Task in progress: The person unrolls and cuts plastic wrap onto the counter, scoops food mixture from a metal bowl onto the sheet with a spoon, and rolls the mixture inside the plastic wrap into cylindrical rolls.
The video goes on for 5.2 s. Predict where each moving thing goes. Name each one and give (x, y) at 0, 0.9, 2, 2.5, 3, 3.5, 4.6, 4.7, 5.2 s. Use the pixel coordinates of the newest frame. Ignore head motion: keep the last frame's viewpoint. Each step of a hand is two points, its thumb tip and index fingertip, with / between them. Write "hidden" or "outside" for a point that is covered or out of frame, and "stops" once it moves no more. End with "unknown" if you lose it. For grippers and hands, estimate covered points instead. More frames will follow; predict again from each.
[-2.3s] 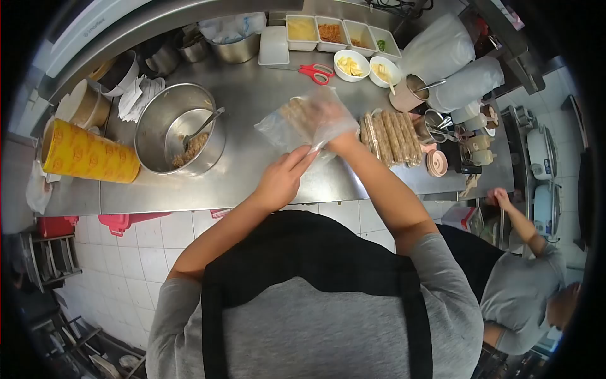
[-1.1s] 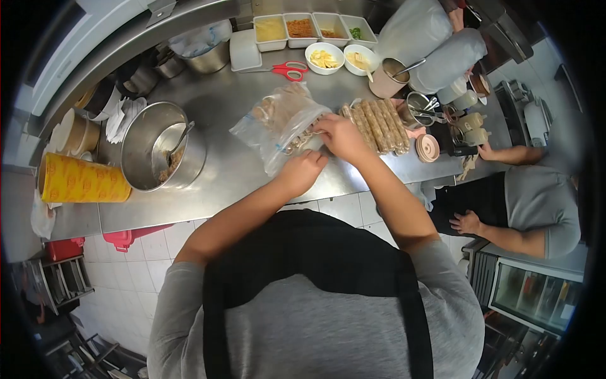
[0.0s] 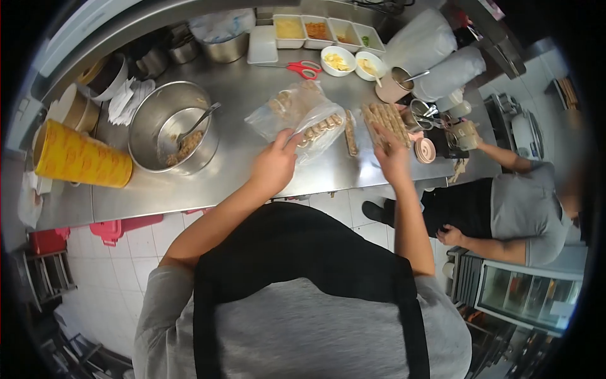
clear plastic bag: (298, 120) (293, 122) (299, 122) (295, 123) (303, 124) (311, 116) (308, 117) (304, 117) (294, 115)
bunch of wrapped food rolls: (381, 125) (283, 123) (284, 117) hidden hidden hidden hidden hidden hidden
single wrapped food roll: (351, 135) (351, 135) (362, 155) (270, 132) (271, 122) (277, 124) hidden hidden hidden
left hand: (292, 160)/(298, 137) (294, 176)/(309, 161) (302, 159)/(295, 152) (299, 165)/(297, 162) (315, 175)/(312, 164) (312, 174)/(315, 167) (311, 173)/(323, 166) (309, 172)/(323, 166) (314, 160)/(319, 149)
right hand: (376, 149)/(375, 127) (273, 141)/(263, 125) (375, 168)/(371, 156) (280, 149)/(281, 139) (294, 150)/(290, 142) (318, 136)/(317, 132) (377, 134)/(386, 115) (379, 135)/(386, 114) (383, 133)/(387, 113)

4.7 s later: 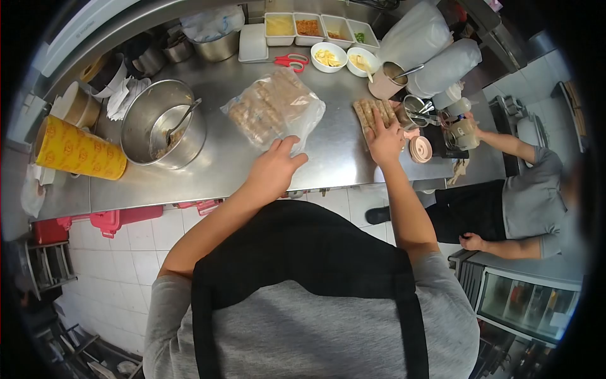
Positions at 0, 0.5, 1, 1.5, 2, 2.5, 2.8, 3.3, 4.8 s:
clear plastic bag: (275, 110) (268, 109) (261, 109) (258, 115) (259, 119) (275, 119) (272, 114) stops
bunch of wrapped food rolls: (381, 119) (381, 120) (292, 121) (256, 119) (243, 120) hidden hidden hidden hidden
bunch of wrapped food rolls: (363, 119) (363, 119) (363, 119) (363, 119) (363, 119) (363, 119) (365, 120) (364, 122) (307, 138)
left hand: (287, 167)/(301, 161) (294, 155)/(301, 144) (293, 160)/(304, 135) (287, 169)/(305, 146) (237, 132)/(220, 115) (242, 118)/(232, 101) (310, 156)/(309, 118) (320, 176)/(332, 167) (309, 150)/(326, 125)
right hand: (369, 131)/(377, 110) (373, 129)/(378, 109) (301, 152)/(297, 127) (248, 136)/(246, 111) (250, 152)/(239, 119) (296, 163)/(285, 141) (360, 133)/(370, 114) (358, 133)/(365, 112) (310, 157)/(303, 142)

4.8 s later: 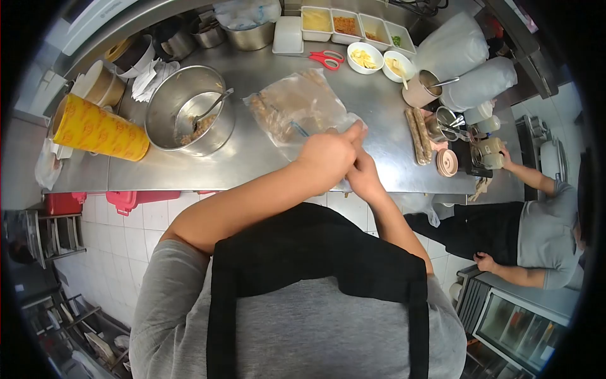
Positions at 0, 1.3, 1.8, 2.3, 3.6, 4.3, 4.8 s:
clear plastic bag: (303, 116) (312, 105) (316, 105) (304, 110) (302, 114) (303, 111) (300, 109)
pair of wrapped food rolls: (419, 135) (419, 128) (415, 132) (406, 152) (367, 156) (366, 155) (355, 178)
left hand: (341, 154)/(361, 130) (325, 154)/(359, 137) (329, 152)/(361, 137) (335, 153)/(339, 141) (341, 154)/(352, 144) (336, 142)/(351, 126) (336, 142)/(353, 123)
right hand: (340, 160)/(334, 144) (423, 143)/(433, 130) (415, 147)/(423, 135) (403, 169)/(409, 152) (364, 180)/(368, 157) (360, 184)/(369, 158) (359, 195)/(357, 173)

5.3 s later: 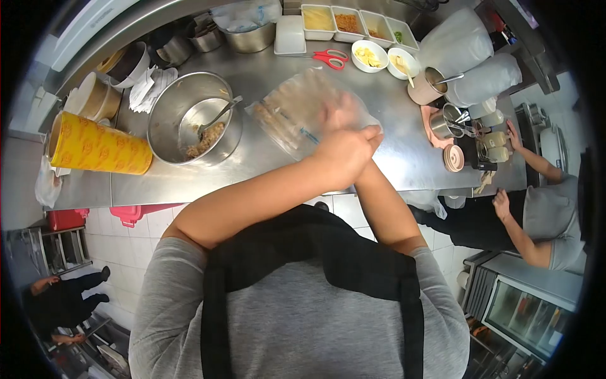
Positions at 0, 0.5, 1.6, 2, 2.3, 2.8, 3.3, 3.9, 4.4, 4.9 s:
clear plastic bag: (311, 114) (312, 100) (339, 135) (340, 138) (340, 140) (338, 128) (319, 125) (317, 124) (340, 141) (338, 142)
pair of wrapped food rolls: (331, 106) (337, 90) hidden hidden hidden hidden hidden hidden hidden hidden
left hand: (356, 152)/(378, 135) (351, 146)/(372, 133) (324, 81)/(322, 74) (332, 101)/(341, 83) (339, 106)/(347, 93) (362, 131)/(372, 102) (386, 136)/(381, 106) (377, 109)/(374, 99) (415, 170)/(419, 157) (416, 170)/(424, 155)
right hand: (330, 107)/(328, 92) (340, 92)/(340, 75) (371, 134)/(376, 108) (359, 128)/(364, 107) (371, 130)/(372, 121) (356, 126)/(354, 112) (348, 130)/(341, 114) (351, 128)/(343, 112) (351, 129)/(345, 105) (345, 133)/(343, 100)

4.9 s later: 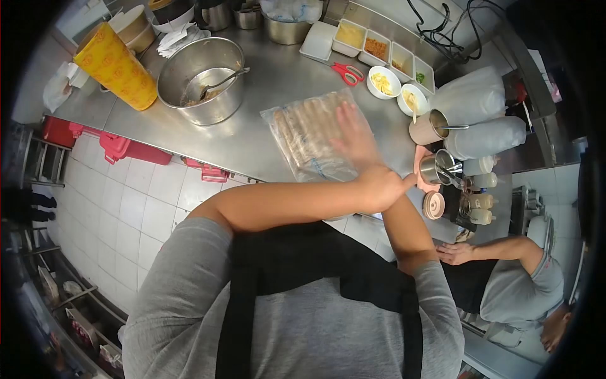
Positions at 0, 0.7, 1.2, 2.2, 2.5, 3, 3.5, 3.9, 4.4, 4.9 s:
clear plastic bag: (322, 142) (331, 142) (331, 140) (335, 156) (335, 155) (389, 171) (384, 171) (377, 173) stops
yellow plastic wrap roll: (116, 68) (116, 68) (116, 68) (116, 68) (116, 68) (116, 68) (116, 68) (115, 66) (77, 105) (177, 123)
left hand: (388, 194)/(401, 180) (392, 187)/(393, 182) (386, 199)/(388, 195) (284, 155)/(260, 132) (318, 177)/(304, 132) (362, 180)/(384, 164) (271, 179)/(281, 154) (90, 60)/(68, 46) (47, 93)/(39, 98) (85, 123)/(87, 118)
right hand: (333, 140)/(341, 107) (357, 161)/(369, 139) (360, 160)/(366, 137) (388, 170)/(399, 166) (376, 155)/(377, 157) (421, 189)/(438, 180) (359, 162)/(375, 140) (228, 79)/(254, 76) (174, 75)/(198, 72) (257, 142)/(255, 140)

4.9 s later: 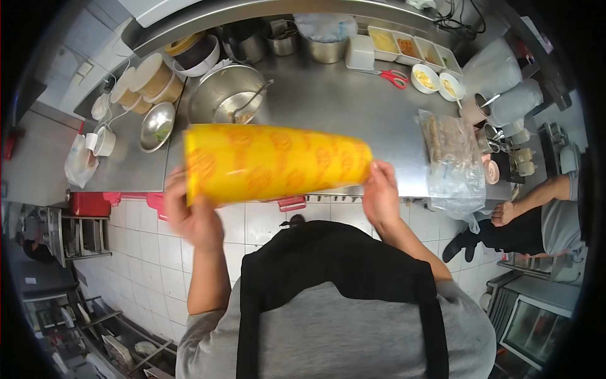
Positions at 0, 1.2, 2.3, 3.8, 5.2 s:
yellow plastic wrap roll: (276, 163) (349, 214) (347, 212) (352, 188) (352, 188)
left hand: (200, 188)/(195, 181) (308, 235)/(306, 224) (295, 196)/(295, 196) (295, 104)/(291, 103) (301, 79)/(305, 79)
right hand: (378, 164)/(371, 162) (419, 198)/(415, 199) (416, 199)/(413, 200) (497, 127)/(491, 123) (384, 77)/(382, 78)

